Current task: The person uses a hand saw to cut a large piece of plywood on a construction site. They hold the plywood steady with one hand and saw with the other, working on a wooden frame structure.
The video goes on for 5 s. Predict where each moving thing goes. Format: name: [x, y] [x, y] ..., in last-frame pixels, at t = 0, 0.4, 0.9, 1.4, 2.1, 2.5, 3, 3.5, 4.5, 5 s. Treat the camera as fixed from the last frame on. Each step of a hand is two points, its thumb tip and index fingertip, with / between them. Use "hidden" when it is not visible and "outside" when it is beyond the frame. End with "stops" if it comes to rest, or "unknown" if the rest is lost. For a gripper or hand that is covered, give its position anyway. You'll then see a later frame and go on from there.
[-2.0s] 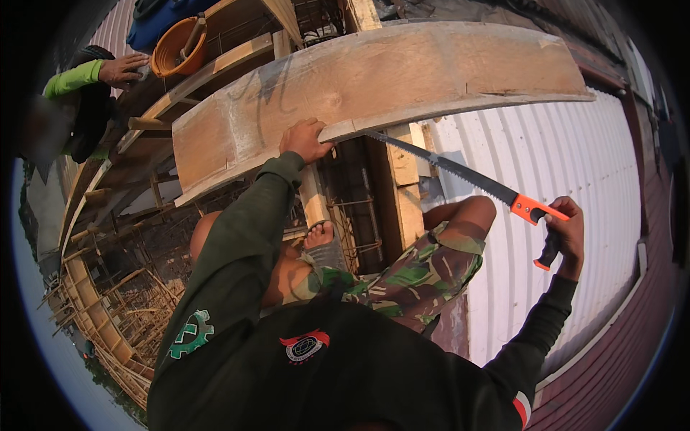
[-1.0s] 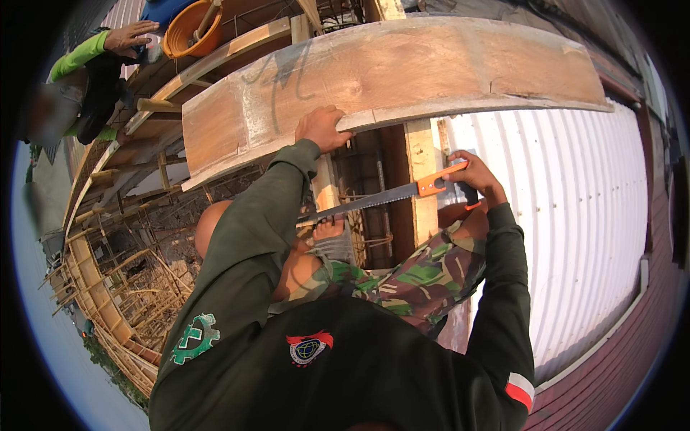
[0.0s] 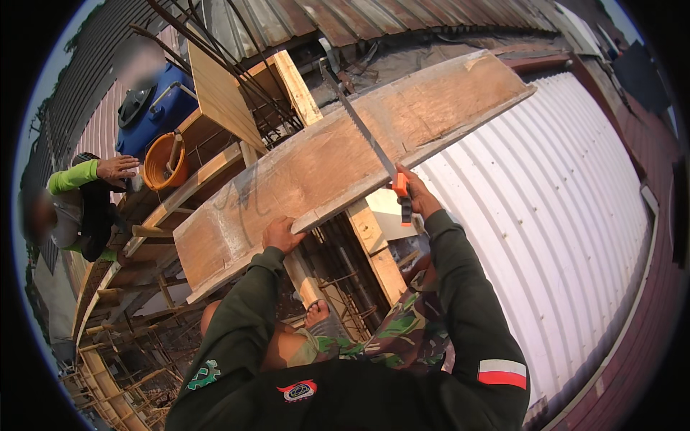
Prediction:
plywood panel with edge batten: [345, 156] [329, 165] [356, 62] outside hidden [85, 78] [182, 194] [250, 208] [260, 225] [279, 221]
orange-handled hand saw: [386, 164] [392, 183] [534, 140] [590, 29] hidden hidden [325, 133] [349, 180] [312, 209] [341, 216]
left hand: [303, 235]/[294, 223] [309, 241]/[301, 227] [370, 175]/[340, 139] outside [69, 99]/[85, 87] [205, 138]/[215, 133] [325, 194]/[336, 196] [362, 224]/[374, 230] [350, 240]/[365, 244] [348, 249]/[361, 256]
right hand: [405, 167]/[399, 178] [390, 166]/[390, 172] [509, 56]/[493, 60] unknown

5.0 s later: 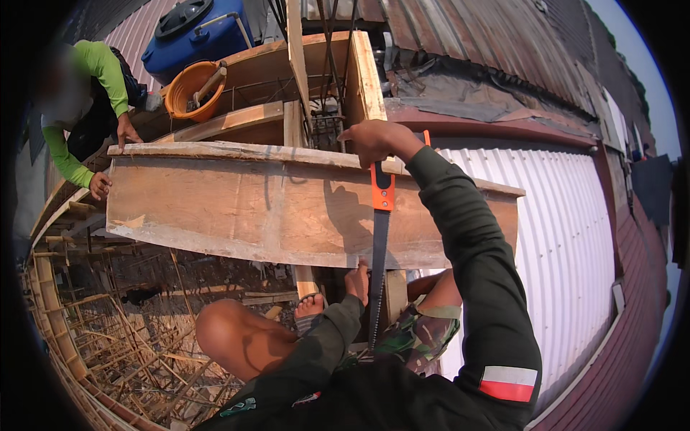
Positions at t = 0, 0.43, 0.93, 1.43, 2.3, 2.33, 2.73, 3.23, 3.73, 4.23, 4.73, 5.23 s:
plywood panel with edge batten: [307, 207] [329, 209] [331, 205] [330, 206] [338, 215] stops
orange-handled hand saw: [381, 230] [484, 278] [466, 238] [477, 239] [413, 230] [414, 230] [409, 230] [387, 215] [382, 248] [389, 209] [392, 185] [387, 235]
left hand: [363, 257]/[369, 267] [349, 255]/[357, 271] [343, 250]/[349, 262] [360, 171]/[352, 130] [367, 178]/[355, 160] [366, 178]/[355, 161] [358, 175]/[355, 161] [360, 172]/[355, 158] [360, 172]/[355, 157] stops
right hand: [380, 163]/[358, 139] [492, 270]/[490, 278] [484, 254]/[478, 263] [503, 267]/[492, 276] [377, 271]/[395, 256] [379, 275]/[397, 261] [382, 283]/[386, 276] [371, 256]/[374, 264] [370, 275]/[372, 277] [377, 255]/[378, 262] [379, 236]/[381, 247] [376, 262]/[380, 252]

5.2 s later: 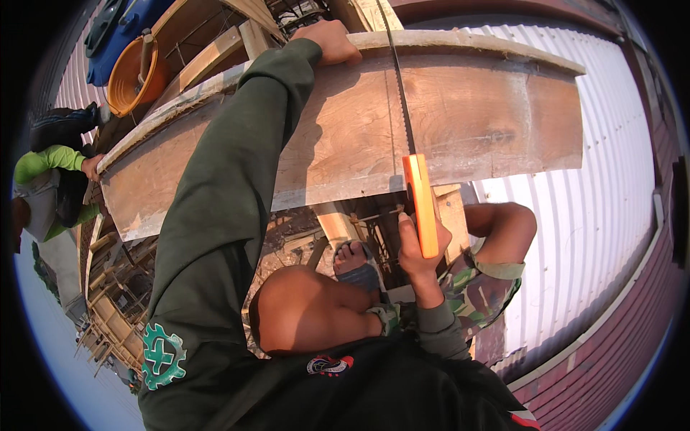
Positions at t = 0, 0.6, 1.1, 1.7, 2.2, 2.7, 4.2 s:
orange-handled hand saw: [411, 143] [404, 79] [404, 105] [407, 109] [401, 108] [399, 62] [408, 148]
left hand: [351, 59]/[339, 42] [351, 60]/[340, 47] [349, 58]/[339, 44] [358, 57]/[340, 51] [358, 55]/[343, 47] [357, 60]/[341, 56] [350, 55]/[336, 44]
right hand: [403, 187]/[406, 171] [403, 149]/[408, 159] [399, 168]/[403, 175] [399, 175]/[401, 178] [397, 176]/[396, 176] [394, 135]/[399, 148] [403, 187]/[406, 196]

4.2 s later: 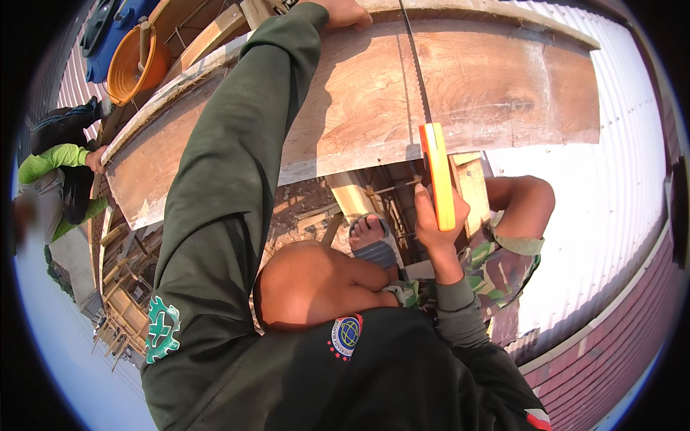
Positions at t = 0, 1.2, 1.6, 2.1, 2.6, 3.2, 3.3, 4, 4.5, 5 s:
orange-handled hand saw: [427, 112] [410, 16] [408, 16] [426, 115] [406, 8] [420, 95] [408, 14] [403, 3] [429, 116] [412, 39]
right hand: [423, 153]/[426, 163] [415, 110]/[418, 120] [410, 98]/[415, 110] [420, 152]/[419, 137] [415, 105]/[419, 113] [419, 159]/[419, 153] [420, 115]/[423, 129] [416, 112]/[420, 121] [419, 163]/[422, 162] [415, 114]/[417, 123]

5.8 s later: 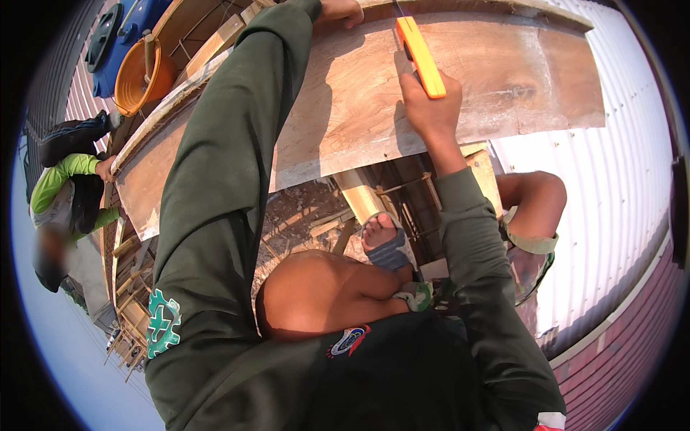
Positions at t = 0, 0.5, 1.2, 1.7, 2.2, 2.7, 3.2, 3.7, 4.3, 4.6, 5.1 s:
plywood panel with edge batten: [347, 88] [345, 89] [347, 90] [349, 85] [305, 103] [345, 91] [351, 89] stops
orange-handled hand saw: [403, 16] [427, 88] [419, 74] [401, 12] [429, 66] [412, 45] [418, 53] [409, 26] [426, 80] [426, 79] [402, 13]
left hand: [357, 20]/[344, 18] [354, 23]/[342, 20] [351, 26]/[342, 22] [346, 24]/[338, 21] [360, 24]/[352, 14] [367, 27]/[355, 12] [360, 23]/[349, 17] [366, 15]/[350, 13] [371, 13]/[352, 10] [371, 4]/[351, 8] [360, 16]/[342, 13]
right hand: [413, 98]/[417, 107] [424, 124]/[425, 122] [422, 141]/[426, 146] [418, 92]/[428, 108] [437, 133]/[443, 146] [414, 129]/[424, 144] [422, 120]/[426, 126] [420, 96]/[421, 101] [421, 118]/[427, 129] [422, 108]/[428, 119] [414, 86]/[423, 100]

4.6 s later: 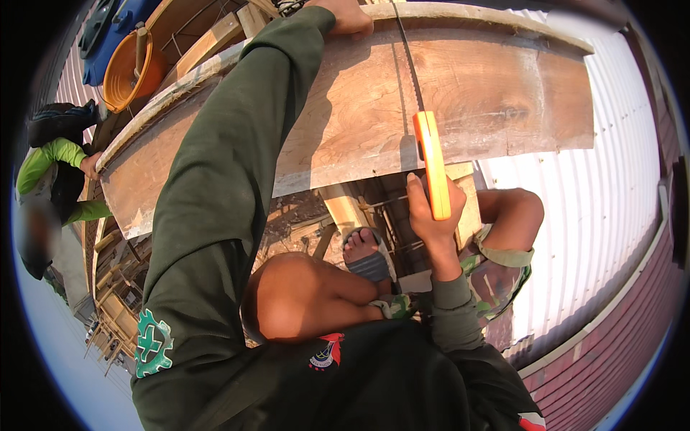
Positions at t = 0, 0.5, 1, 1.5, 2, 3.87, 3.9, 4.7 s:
orange-handled hand saw: [419, 101] [404, 31] [421, 116] [404, 28] [420, 111] [412, 70] [417, 99] [405, 32]
left hand: [371, 16]/[350, 17] [359, 27]/[341, 22] [361, 22]/[349, 21] [359, 32]/[349, 26] [358, 27]/[349, 21] [365, 29]/[347, 29] [369, 27]/[348, 29] [366, 22]/[349, 19]
right hand: [413, 131]/[418, 141] [407, 107]/[415, 122] [413, 158]/[416, 158] [405, 99]/[410, 106] [412, 161]/[415, 149] [411, 107]/[410, 91] [412, 105]/[411, 90] [408, 102]/[407, 97]

